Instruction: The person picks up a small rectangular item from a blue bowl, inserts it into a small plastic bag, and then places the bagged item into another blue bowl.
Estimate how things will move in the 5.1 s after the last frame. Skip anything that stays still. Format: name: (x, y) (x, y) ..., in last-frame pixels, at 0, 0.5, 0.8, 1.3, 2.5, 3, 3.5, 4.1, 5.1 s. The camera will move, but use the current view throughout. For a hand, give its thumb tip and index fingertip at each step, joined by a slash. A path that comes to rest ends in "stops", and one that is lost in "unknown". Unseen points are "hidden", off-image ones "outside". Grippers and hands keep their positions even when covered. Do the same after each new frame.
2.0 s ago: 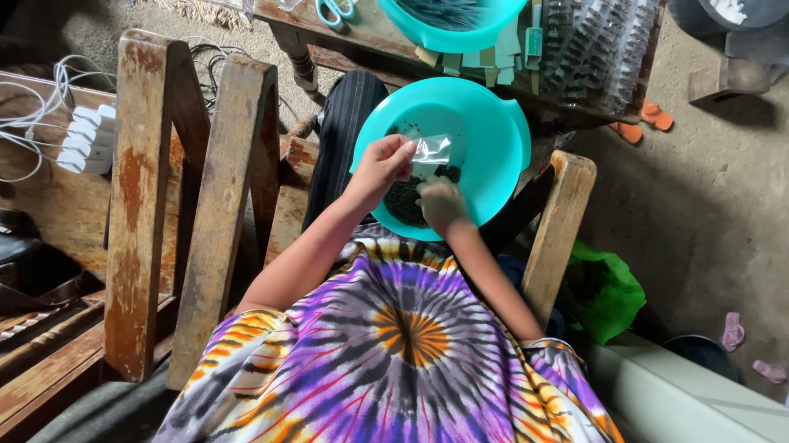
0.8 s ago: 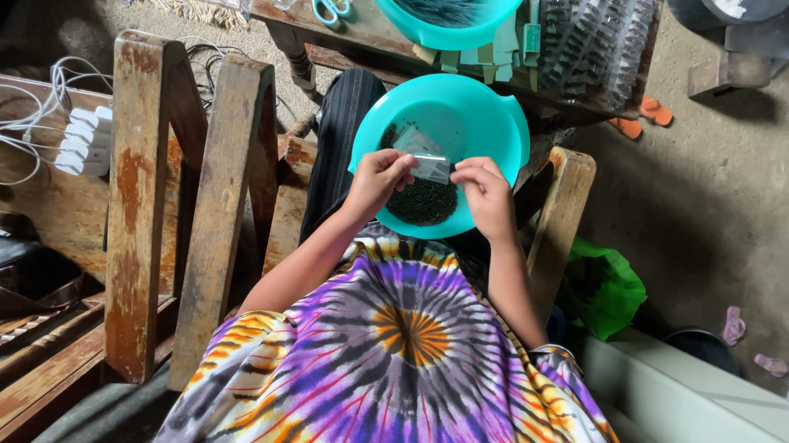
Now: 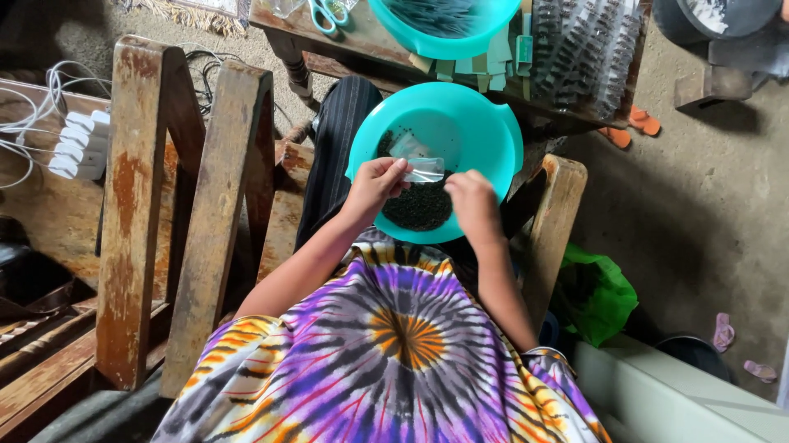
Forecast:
left hand: (406, 159)/(413, 171) (403, 158)/(411, 169) (401, 156)/(407, 167) (402, 158)/(409, 168) (406, 162)/(411, 171) (412, 162)/(417, 174) (429, 177)/(428, 149) (436, 179)/(438, 147) (428, 169)/(434, 127)
right hand: (445, 186)/(445, 184) (454, 164)/(449, 164) (414, 208)/(422, 207) (453, 172)/(452, 168) (448, 184)/(447, 181) (448, 178)/(454, 169) (443, 166)/(444, 161) (440, 167)/(443, 175) (441, 171)/(441, 176)

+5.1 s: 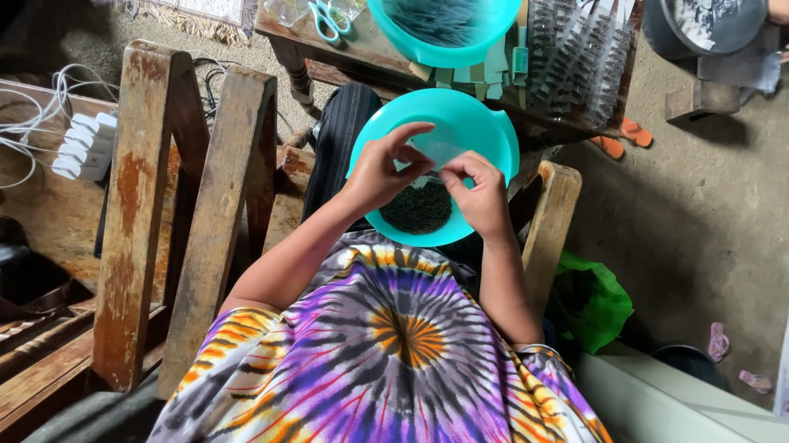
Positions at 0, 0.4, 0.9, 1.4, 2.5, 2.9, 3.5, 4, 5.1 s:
small clear plastic bag: (432, 175) (436, 171) (471, 22) outside hidden hidden hidden hidden hidden
left hand: (428, 168)/(434, 127) (423, 172)/(432, 120) (408, 155)/(405, 103) (412, 148)/(413, 118) (381, 158)/(386, 130) (386, 170)/(393, 145) (396, 166)/(399, 141) (401, 166)/(406, 148) (394, 152)/(400, 163)
right hand: (440, 170)/(440, 175) (435, 171)/(440, 160) (463, 22)/(459, 18) outside (443, 107)/(441, 111) (420, 178)/(430, 154) (422, 176)/(429, 167) (432, 158)/(434, 158) (439, 176)/(440, 169)

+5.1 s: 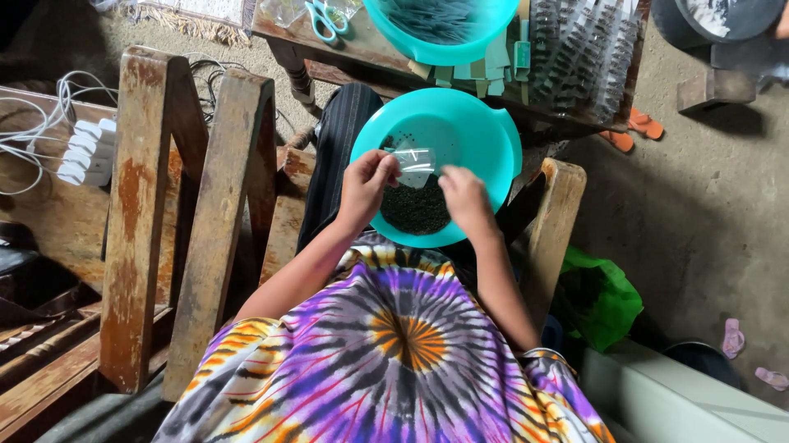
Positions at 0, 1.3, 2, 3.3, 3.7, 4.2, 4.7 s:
small clear plastic bag: (414, 161) (430, 178) (424, 174) stops
left hand: (392, 157)/(399, 167) (410, 173)/(417, 178) (405, 170)/(412, 173) stops
right hand: (439, 179)/(440, 171) (463, 170)/(456, 165) (442, 198)/(443, 196) (443, 184)/(444, 182) (452, 166)/(449, 166) (433, 210)/(435, 212) (441, 172)/(441, 163)

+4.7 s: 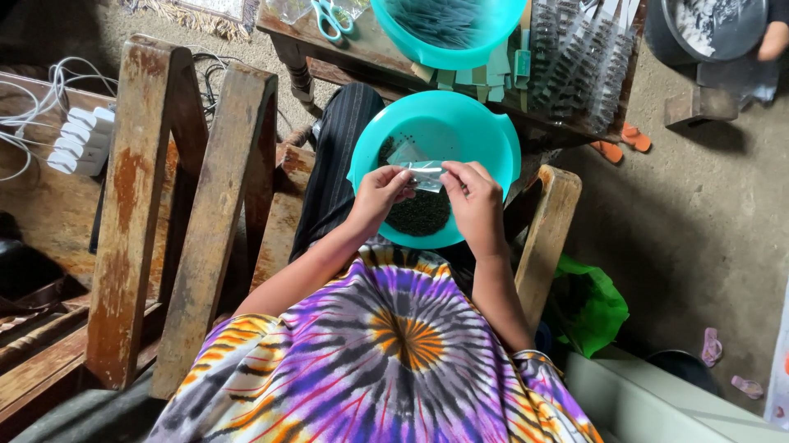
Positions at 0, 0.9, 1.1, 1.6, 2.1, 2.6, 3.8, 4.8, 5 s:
small clear plastic bag: (425, 176) (422, 188) (426, 183) (430, 170) (429, 170) (435, 174) stops
left hand: (407, 171)/(413, 171) (434, 200)/(436, 178) (437, 191)/(438, 184) (431, 184)/(429, 144) (432, 187)/(434, 149) (427, 187)/(433, 155) (425, 186)/(423, 150) (434, 187)/(435, 180) (426, 184)/(428, 176)
right hand: (443, 174)/(443, 165) (429, 188)/(436, 188) (431, 180)/(441, 174) (436, 179)/(439, 186) (434, 183)/(437, 193) (434, 186)/(436, 194) (430, 185)/(431, 185) (439, 179)/(438, 179) (431, 188)/(433, 182)

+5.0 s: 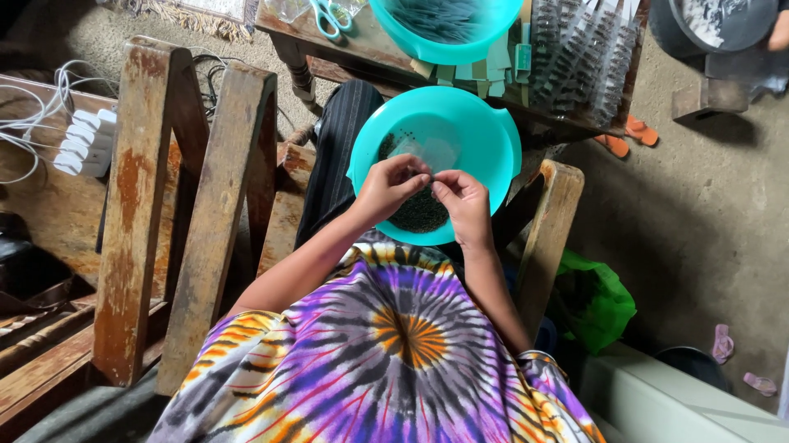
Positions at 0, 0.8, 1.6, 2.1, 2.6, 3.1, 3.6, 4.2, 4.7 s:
small clear plastic bag: (438, 164) (440, 166) (443, 170) (436, 177) (429, 183) (429, 180) (416, 183) outside outside
left hand: (428, 179)/(429, 171) (427, 184)/(430, 175) (425, 184)/(432, 179) (425, 196)/(429, 189) (423, 202)/(423, 200) (422, 192)/(427, 180) (420, 191)/(421, 181) (407, 179)/(405, 148) (403, 174)/(406, 147)
right hand: (433, 183)/(435, 177) (432, 185)/(436, 184) (436, 181)/(439, 181) (438, 179)/(437, 174) (435, 180)/(433, 176) (431, 177)/(433, 177) (416, 187)/(420, 183) outside outside

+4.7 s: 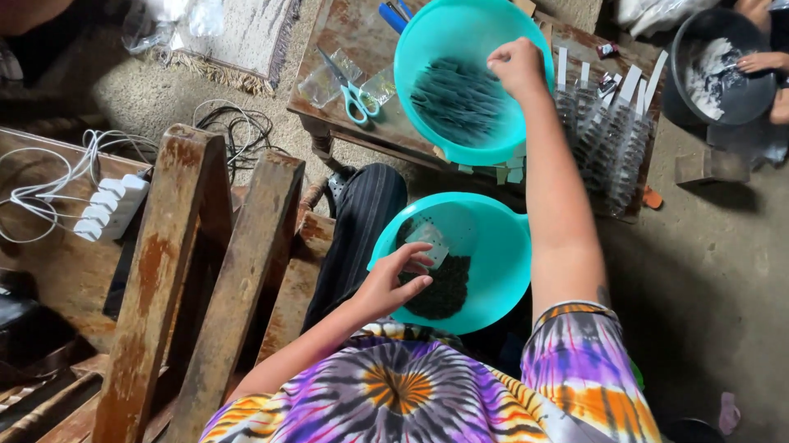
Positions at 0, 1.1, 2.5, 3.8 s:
left hand: (430, 279)/(433, 250) (403, 275)/(415, 262) (436, 261)/(434, 268) (432, 257)/(436, 265)
right hand: (491, 63)/(488, 65) (474, 241)/(468, 238) (464, 265)/(461, 278) (476, 278)/(477, 274)

